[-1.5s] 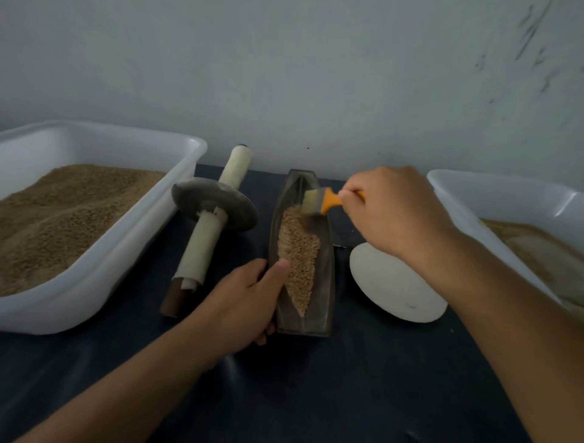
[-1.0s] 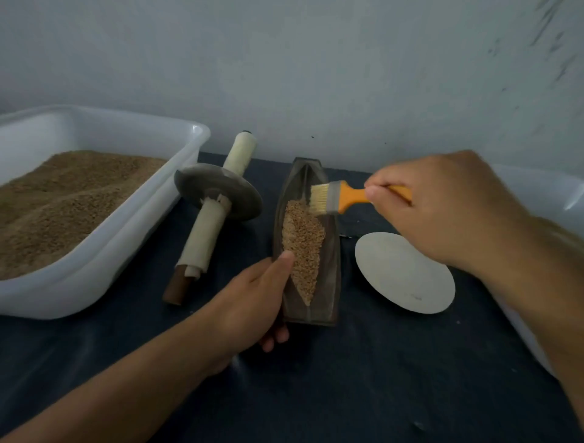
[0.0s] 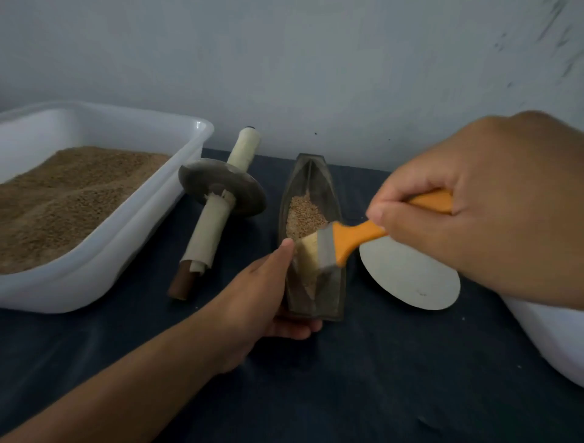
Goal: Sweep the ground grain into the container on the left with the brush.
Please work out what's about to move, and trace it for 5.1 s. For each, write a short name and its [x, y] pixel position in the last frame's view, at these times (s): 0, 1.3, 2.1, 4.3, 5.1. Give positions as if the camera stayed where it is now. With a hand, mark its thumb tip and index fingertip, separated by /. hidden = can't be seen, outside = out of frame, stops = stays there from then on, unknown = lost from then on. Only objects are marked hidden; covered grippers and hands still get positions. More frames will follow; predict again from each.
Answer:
boat-shaped metal grinding trough: [311, 236] [312, 236] [313, 234] hidden outside
orange-handled brush: [363, 233] [437, 217] [436, 299] hidden [102, 91]
left hand: [292, 240]/[312, 269] [320, 273]/[325, 274] [313, 287]/[318, 266] unknown
right hand: [374, 207]/[383, 240] [489, 209]/[455, 220] [430, 330]/[443, 275] unknown

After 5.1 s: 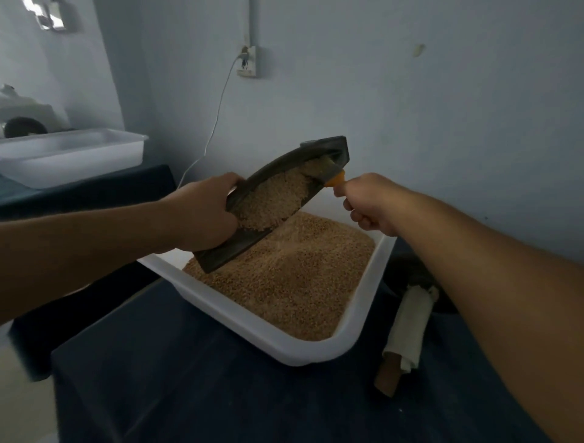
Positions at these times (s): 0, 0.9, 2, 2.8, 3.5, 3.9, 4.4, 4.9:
boat-shaped metal grinding trough: [274, 201] [296, 183] [300, 189] [303, 171] [302, 185] [395, 146] outside [556, 332]
orange-handled brush: [339, 181] [376, 214] [312, 207] [284, 236] [386, 195] [535, 181] outside outside
left hand: [241, 215]/[255, 193] [240, 200]/[258, 160] [252, 203]/[259, 170] [256, 191]/[260, 161] [269, 219]/[290, 185] [370, 173]/[379, 178] outside [569, 385]/[536, 338]
right hand: [340, 192]/[337, 197] [345, 192]/[351, 187] [321, 221]/[327, 226] [296, 248]/[298, 251] [367, 206]/[375, 206] [460, 151]/[456, 172] outside [582, 346]/[573, 351]

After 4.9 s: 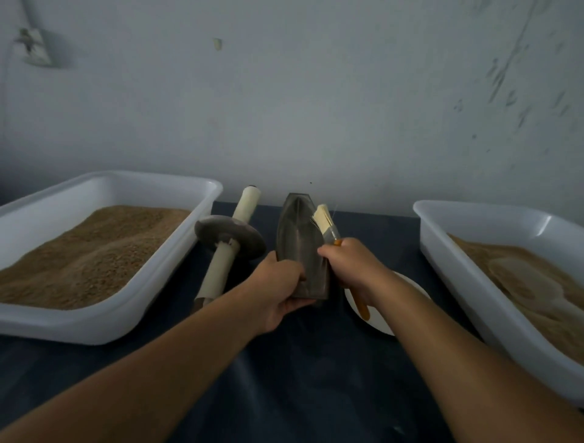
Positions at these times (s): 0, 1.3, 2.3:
boat-shaped metal grinding trough: [301, 245] [300, 257] [300, 257]
orange-handled brush: [340, 256] [408, 325] [406, 324]
metal grinding wheel with wrapped handles: [231, 238] [229, 237] [288, 195]
left hand: [305, 275]/[297, 254] [236, 273]/[214, 259] [256, 215]/[253, 206]
right hand: [319, 249]/[319, 255] [385, 300]/[402, 307] [349, 205]/[342, 158]

